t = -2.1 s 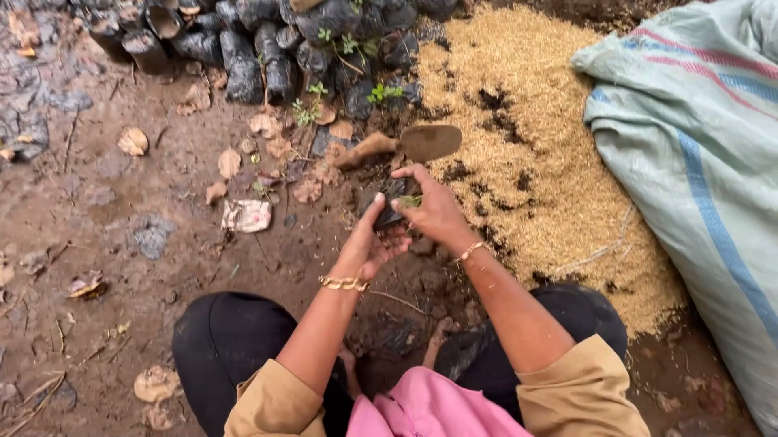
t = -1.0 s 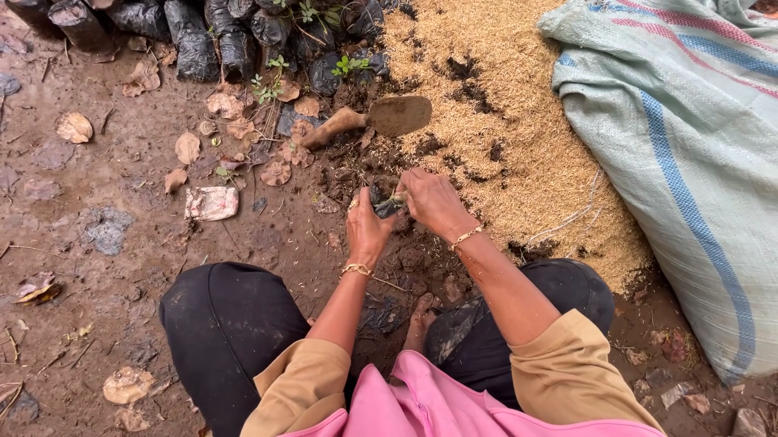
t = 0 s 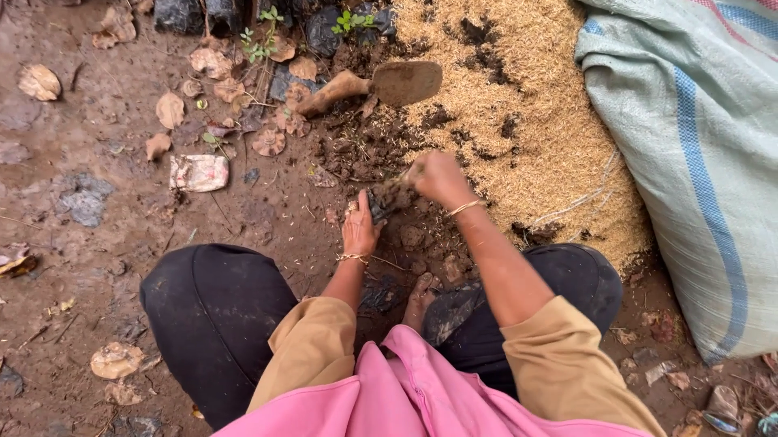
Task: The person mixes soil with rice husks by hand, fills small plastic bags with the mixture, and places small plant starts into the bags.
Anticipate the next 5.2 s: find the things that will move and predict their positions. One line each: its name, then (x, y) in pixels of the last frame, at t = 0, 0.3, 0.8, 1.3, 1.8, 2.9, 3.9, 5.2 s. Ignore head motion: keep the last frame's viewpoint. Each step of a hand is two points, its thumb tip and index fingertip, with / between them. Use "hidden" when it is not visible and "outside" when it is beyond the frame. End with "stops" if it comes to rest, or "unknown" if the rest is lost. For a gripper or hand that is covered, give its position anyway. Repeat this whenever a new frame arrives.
small black plastic planting bag: (378, 205) (377, 202) (380, 208) (361, 211) (370, 211) (371, 202) (347, 179) (360, 209)
small green plant sprig: (407, 177) (559, 174) (594, 274) (624, 359) stops
left hand: (384, 227)/(363, 196) (387, 194)/(371, 199) (366, 215)/(365, 203) (341, 209)/(341, 199) (350, 209)/(354, 209) (358, 196)/(361, 184) (357, 167)/(354, 159) (339, 207)/(336, 206)
right hand: (413, 185)/(410, 187) (545, 174)/(555, 190) (577, 185)/(587, 150) (375, 201)/(367, 201) (370, 208)/(371, 194) (421, 182)/(415, 173) (388, 190)/(390, 150) (372, 209)/(371, 196)

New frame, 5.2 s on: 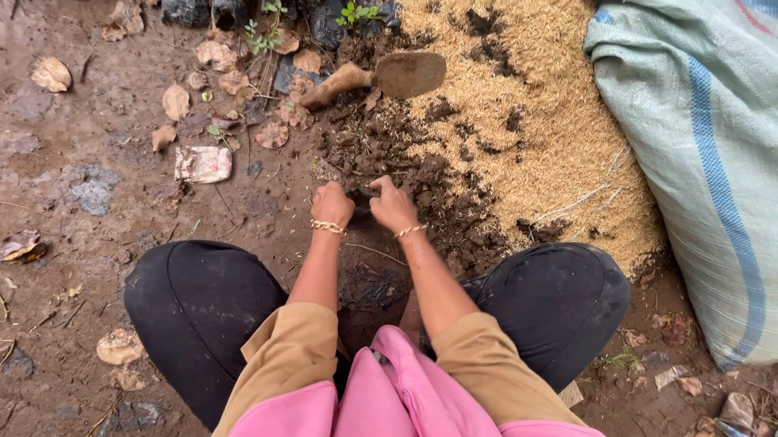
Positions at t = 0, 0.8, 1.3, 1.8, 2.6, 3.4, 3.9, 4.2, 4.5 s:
small black plastic planting bag: (360, 203) (369, 201) (369, 199) (370, 197) (374, 195) (380, 200) (378, 202) (375, 199) (378, 196)
left hand: (339, 200)/(336, 199) (358, 198)/(358, 197) (357, 210)/(355, 192) (363, 209)/(369, 183) (364, 204)/(376, 188) (376, 206)/(374, 196) (372, 201)/(370, 199) (371, 202)/(366, 189) (376, 205)/(365, 190)
right hand: (371, 202)/(370, 190) (422, 165)/(430, 152) (490, 145)/(518, 94) (462, 110)/(469, 115) (454, 132)/(452, 116) (447, 199)/(445, 164) (486, 125)/(495, 115) (502, 125)/(506, 99) (500, 150)/(507, 141)

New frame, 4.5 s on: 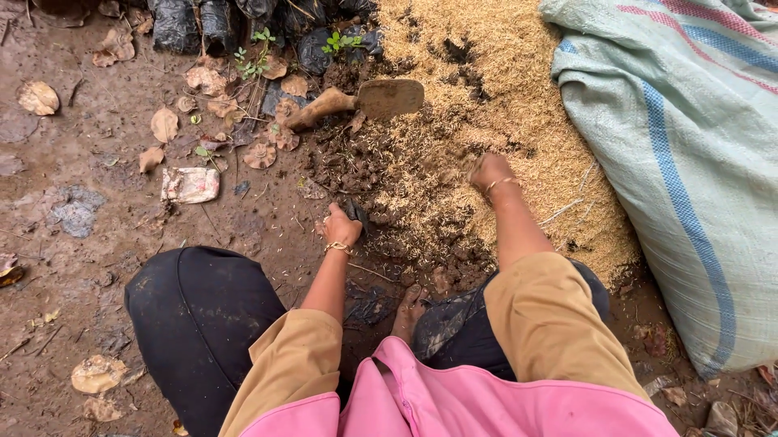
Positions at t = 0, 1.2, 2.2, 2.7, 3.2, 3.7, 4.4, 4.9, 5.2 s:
left hand: (353, 226)/(343, 211) (345, 233)/(345, 220) (343, 231)/(347, 220) (336, 232)/(341, 226) (345, 232)/(354, 216) (342, 231)/(350, 210) stops
right hand: (470, 172)/(476, 164) (515, 95)/(503, 98) (459, 119)/(469, 137) (416, 197)/(415, 177) (435, 133)/(447, 153) (411, 206)/(414, 171) (432, 159)/(458, 136) (409, 162)/(420, 142) (411, 200)/(412, 175)

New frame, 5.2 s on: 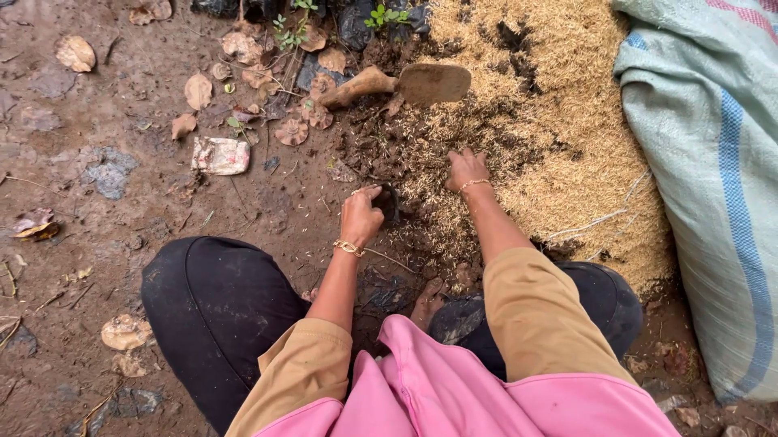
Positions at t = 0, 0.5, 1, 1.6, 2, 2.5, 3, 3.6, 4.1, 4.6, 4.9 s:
left hand: (374, 214)/(384, 193) (376, 221)/(388, 200) (380, 218)/(386, 200) (374, 214)/(383, 193) (380, 203)/(361, 191) (380, 208)/(383, 193) (379, 205)/(371, 182) (393, 193)/(389, 198) (363, 158)/(327, 129) (385, 194)/(379, 185) (387, 201)/(382, 194)
right hand: (447, 186)/(451, 161) (391, 174)/(395, 171) (391, 207)/(387, 200) (395, 230)/(392, 215) (431, 178)/(448, 143) (451, 176)/(454, 165) (447, 207)/(463, 166) (473, 160)/(471, 154) (427, 179)/(449, 147) (486, 119)/(488, 134) (497, 124)/(530, 100)

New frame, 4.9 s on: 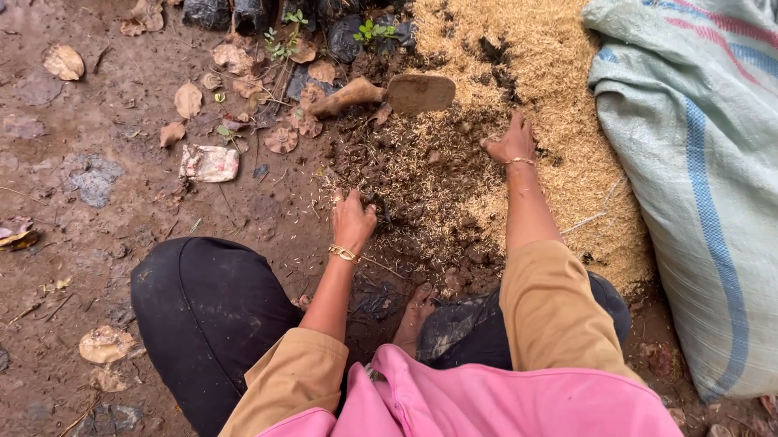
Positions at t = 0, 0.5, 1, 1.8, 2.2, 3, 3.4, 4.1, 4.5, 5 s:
left hand: (374, 211)/(368, 204) (381, 213)/(375, 207) (378, 212)/(368, 204) (376, 206)/(366, 194) (361, 192)/(352, 176) (371, 208)/(370, 212) (367, 229)/(368, 213) (369, 228)/(368, 221) (365, 233)/(363, 228) (376, 218)/(369, 216)
right hand: (479, 137)/(510, 115) (439, 187)/(438, 173) (482, 101)/(490, 119) (464, 125)/(478, 116) (476, 121)/(488, 134) (381, 151)/(379, 145) outside (515, 144)/(521, 118) (413, 172)/(430, 149) (464, 117)/(473, 133)

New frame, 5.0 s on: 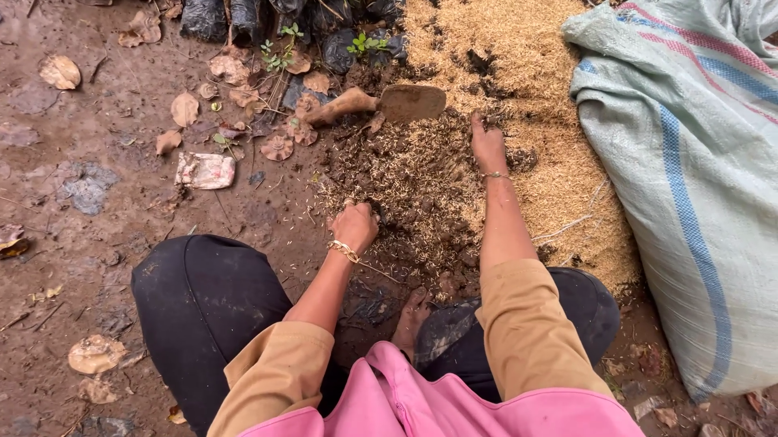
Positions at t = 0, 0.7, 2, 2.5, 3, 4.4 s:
left hand: (376, 221)/(369, 219) (377, 237)/(372, 218) (383, 207)/(373, 222) (380, 222)/(371, 225) (369, 224)/(375, 215) (361, 233)/(365, 226)
right hand: (461, 122)/(469, 137) (417, 183)/(422, 165) (446, 150)/(452, 159) (483, 153)/(487, 155) (413, 173)/(446, 157) (375, 215)/(375, 197)

